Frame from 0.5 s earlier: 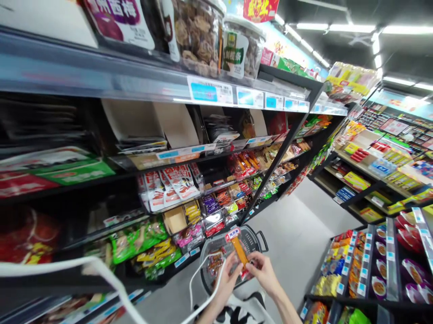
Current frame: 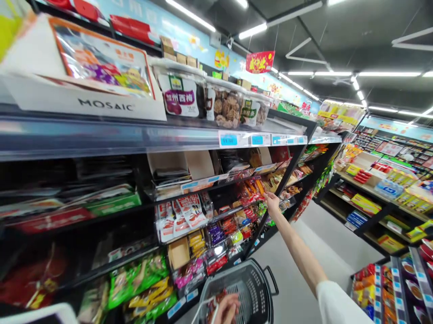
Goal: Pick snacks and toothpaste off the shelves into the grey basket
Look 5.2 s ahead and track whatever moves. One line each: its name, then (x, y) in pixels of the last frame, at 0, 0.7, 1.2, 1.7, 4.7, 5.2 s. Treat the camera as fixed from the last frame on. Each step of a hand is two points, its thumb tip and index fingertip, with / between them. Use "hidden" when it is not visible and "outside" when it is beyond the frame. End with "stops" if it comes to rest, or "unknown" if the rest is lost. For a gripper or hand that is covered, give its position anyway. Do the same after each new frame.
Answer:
left hand: (237, 303)/(239, 298) (251, 307)/(254, 309) outside outside unknown
right hand: (262, 192)/(265, 193) (274, 245)/(272, 245) outside outside unknown

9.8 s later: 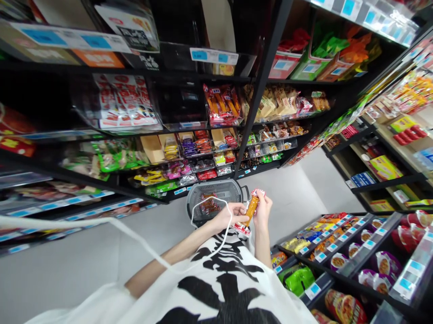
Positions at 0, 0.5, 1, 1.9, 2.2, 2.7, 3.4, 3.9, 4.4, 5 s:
orange snack stick in clear red-trimmed packet: (251, 210) (251, 209) (249, 211) (242, 210) (240, 212) (241, 212) (241, 210) (242, 207) (240, 202) (244, 205)
left hand: (250, 221)/(248, 215) (250, 222)/(248, 215) (252, 221)/(247, 214) (244, 203)/(241, 204) (245, 204)/(242, 205) (246, 207)/(242, 206) (243, 208)/(241, 198) (244, 210)/(238, 203) (244, 207)/(239, 200) (244, 201)/(249, 203)
right hand: (257, 189)/(254, 194) (259, 189)/(255, 194) (257, 189)/(253, 194) (243, 196)/(247, 191) (245, 192)/(245, 192) (247, 191)/(246, 191) (252, 190)/(249, 195) (256, 189)/(251, 192) (263, 188)/(252, 191) (253, 189)/(257, 189)

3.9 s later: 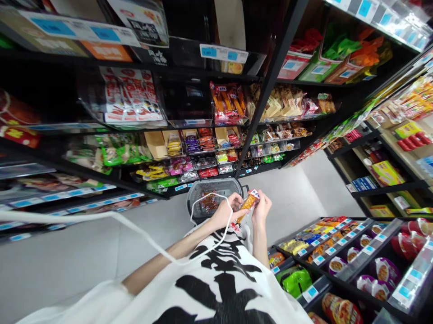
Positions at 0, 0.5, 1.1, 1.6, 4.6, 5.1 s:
left hand: (247, 211)/(241, 204) (246, 208)/(242, 201) (248, 202)/(252, 204) (250, 205)/(252, 202) (226, 213)/(228, 211) unknown
right hand: (259, 190)/(254, 193) (267, 190)/(255, 192) (257, 190)/(260, 190) (257, 189)/(259, 190) (240, 205)/(240, 206) (220, 208)/(219, 205)

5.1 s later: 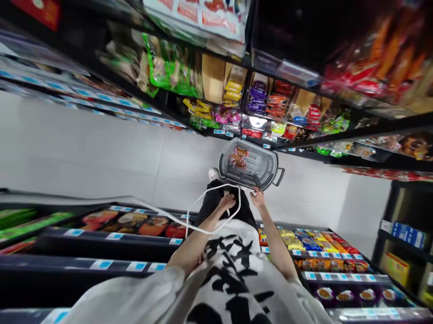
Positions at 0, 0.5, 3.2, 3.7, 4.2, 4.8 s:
right hand: (251, 192)/(251, 188) (246, 175)/(248, 173) unknown

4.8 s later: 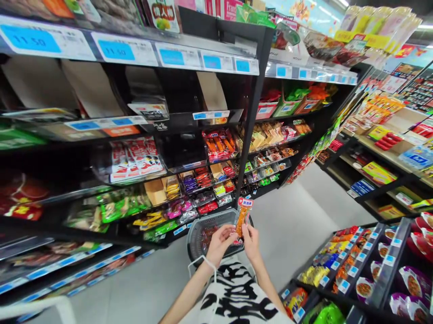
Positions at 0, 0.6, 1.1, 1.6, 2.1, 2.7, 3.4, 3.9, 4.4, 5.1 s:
orange snack stick in clear red-trimmed packet: (242, 219) (238, 217) (241, 216) (241, 222) (239, 224) (235, 226) (235, 229) (237, 229) (233, 224) (232, 228)
left hand: (238, 234)/(235, 229) (233, 230)/(233, 224) (235, 233)/(234, 226) (236, 235)/(236, 229) (235, 234)/(233, 229) (235, 233)/(235, 227) (234, 233)/(235, 226) (234, 233)/(237, 226) (231, 226)/(231, 223) (231, 226)/(232, 226)
right hand: (243, 224)/(241, 236) (241, 223)/(238, 231) (241, 225)/(237, 230) (245, 223)/(242, 217) (242, 228)/(243, 225) (240, 232)/(239, 232) (235, 234)/(237, 225) (236, 232)/(238, 226) (239, 224)/(241, 221) (236, 226)/(239, 223)

